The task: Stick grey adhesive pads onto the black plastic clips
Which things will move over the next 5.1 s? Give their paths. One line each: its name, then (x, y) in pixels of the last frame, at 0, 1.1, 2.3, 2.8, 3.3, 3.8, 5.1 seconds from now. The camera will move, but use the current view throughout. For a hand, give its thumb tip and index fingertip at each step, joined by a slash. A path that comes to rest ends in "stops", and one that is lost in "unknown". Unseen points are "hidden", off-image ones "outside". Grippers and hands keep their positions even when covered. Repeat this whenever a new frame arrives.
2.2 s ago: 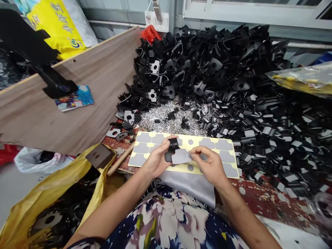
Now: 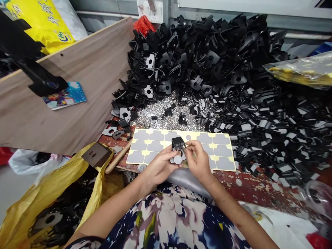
black plastic clip: hidden hidden (169, 135) (170, 134) (181, 145) (181, 145) (173, 144)
grey adhesive pad: hidden hidden (198, 144) (188, 156) (183, 151) (182, 150) (176, 150)
left hand: (181, 151)/(180, 147) (165, 124)/(165, 123) (172, 135)/(169, 127) (175, 134)/(170, 124) (177, 133)/(182, 133) (176, 132)/(182, 134) (180, 142)/(172, 134)
right hand: (187, 149)/(185, 145) (243, 113)/(236, 110) (192, 148)/(189, 141) (197, 154)/(196, 154) (192, 146)/(191, 147) (191, 146)/(190, 147) (184, 145)/(181, 138)

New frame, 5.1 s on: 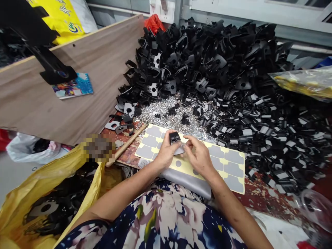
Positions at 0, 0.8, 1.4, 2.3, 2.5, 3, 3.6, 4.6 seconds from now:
black plastic clip: (176, 142) (179, 143) (141, 64) hidden hidden hidden hidden hidden
grey adhesive pad: (178, 149) (178, 150) (146, 67) hidden hidden hidden hidden hidden
black plastic clip: hidden hidden hidden hidden hidden (212, 99) (190, 109) (183, 140)
left hand: (183, 142)/(175, 133) (179, 141)/(178, 137) (140, 87)/(141, 81) (192, 160)/(199, 152) (185, 141)/(188, 135) (182, 136)/(182, 128) (185, 109)/(190, 101) (188, 142)/(186, 133)
right hand: (186, 145)/(184, 137) (196, 152)/(193, 154) (194, 154)/(190, 148) (204, 108)/(202, 103) (206, 105)/(202, 103) (213, 103)/(216, 101) (196, 116)/(201, 114) (195, 162)/(198, 158)

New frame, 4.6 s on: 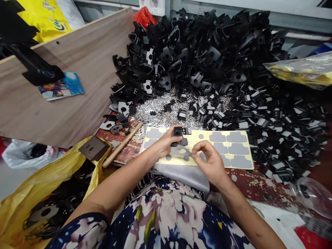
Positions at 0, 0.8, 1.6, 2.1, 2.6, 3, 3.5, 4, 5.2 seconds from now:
black plastic clip: (179, 136) (183, 143) (182, 143) (172, 145) (111, 75) (128, 89) stops
grey adhesive pad: (188, 154) (185, 147) (182, 148) (176, 152) (115, 79) (128, 89) stops
black plastic clip: hidden hidden hidden hidden hidden (208, 84) (179, 142) (168, 134) (177, 141)
left hand: (184, 138)/(182, 129) (179, 132)/(185, 132) (184, 140)/(185, 132) (186, 147)/(180, 135) (119, 91)/(113, 77) (186, 147)/(186, 143) (185, 139)/(183, 124) (171, 134)/(168, 124) (174, 131)/(180, 131)
right hand: (191, 157)/(193, 153) (192, 145)/(197, 142) (191, 145)/(194, 146) (186, 150)/(191, 142) (204, 110)/(201, 112) (203, 88)/(202, 85) (182, 132)/(177, 131) (187, 155)/(183, 154) (187, 144)/(188, 141)

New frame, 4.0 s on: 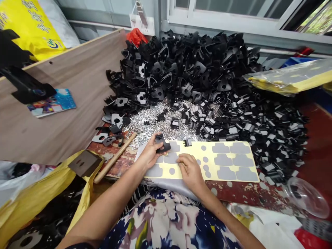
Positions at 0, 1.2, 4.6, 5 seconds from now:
black plastic clip: (162, 144) (171, 151) hidden hidden
black plastic clip: hidden hidden (203, 94) (178, 120)
left hand: (165, 144)/(161, 133) (166, 141)/(173, 140) unknown
right hand: (181, 164)/(177, 164) (180, 153)/(181, 150) (204, 99)/(205, 92) (185, 119)/(180, 115)

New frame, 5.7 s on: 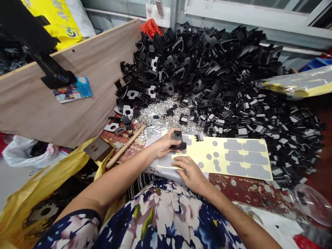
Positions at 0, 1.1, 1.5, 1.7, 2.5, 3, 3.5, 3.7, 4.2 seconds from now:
black plastic clip: (178, 141) (181, 145) (180, 146) (179, 144) (182, 142) (180, 148) (158, 146) (123, 80) (136, 79)
grey adhesive pad: (167, 162) (181, 151) (179, 152) (180, 152) (181, 147) (178, 157) (157, 151) (125, 84) (136, 79)
left hand: (182, 142)/(179, 131) (179, 134)/(184, 136) (186, 147)/(183, 136) (186, 145)/(181, 136) (182, 147)/(180, 134) (185, 149)/(186, 142) (167, 142)/(165, 138) (130, 92)/(130, 89) (186, 137)/(183, 125)
right hand: (179, 169)/(172, 167) (189, 148)/(189, 145) (188, 150)/(188, 146) (186, 150)/(186, 140) (191, 145)/(190, 145) (190, 153)/(187, 154) (196, 158)/(194, 141) (200, 132)/(197, 124) (197, 119)/(196, 115)

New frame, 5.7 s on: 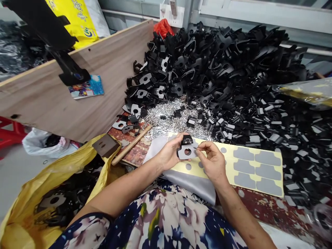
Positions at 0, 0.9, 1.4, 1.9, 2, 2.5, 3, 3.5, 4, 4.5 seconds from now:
black plastic clip: hidden hidden hidden (229, 109) (209, 126) (180, 139) (177, 138) (188, 169) (179, 142) (186, 145)
grey adhesive pad: hidden hidden (191, 144) (191, 144) (191, 144) (191, 144) (191, 144) (191, 143) (195, 151) (187, 150)
left hand: (185, 135)/(189, 136) (193, 151)/(188, 138) unknown
right hand: (197, 150)/(199, 148) (194, 152)/(195, 149) (205, 138)/(204, 138) (230, 113)/(229, 105) (217, 124)/(211, 116) (200, 152)/(195, 148) (202, 154)/(199, 153) (202, 146)/(197, 143) (204, 147)/(207, 142) (196, 146)/(198, 145)

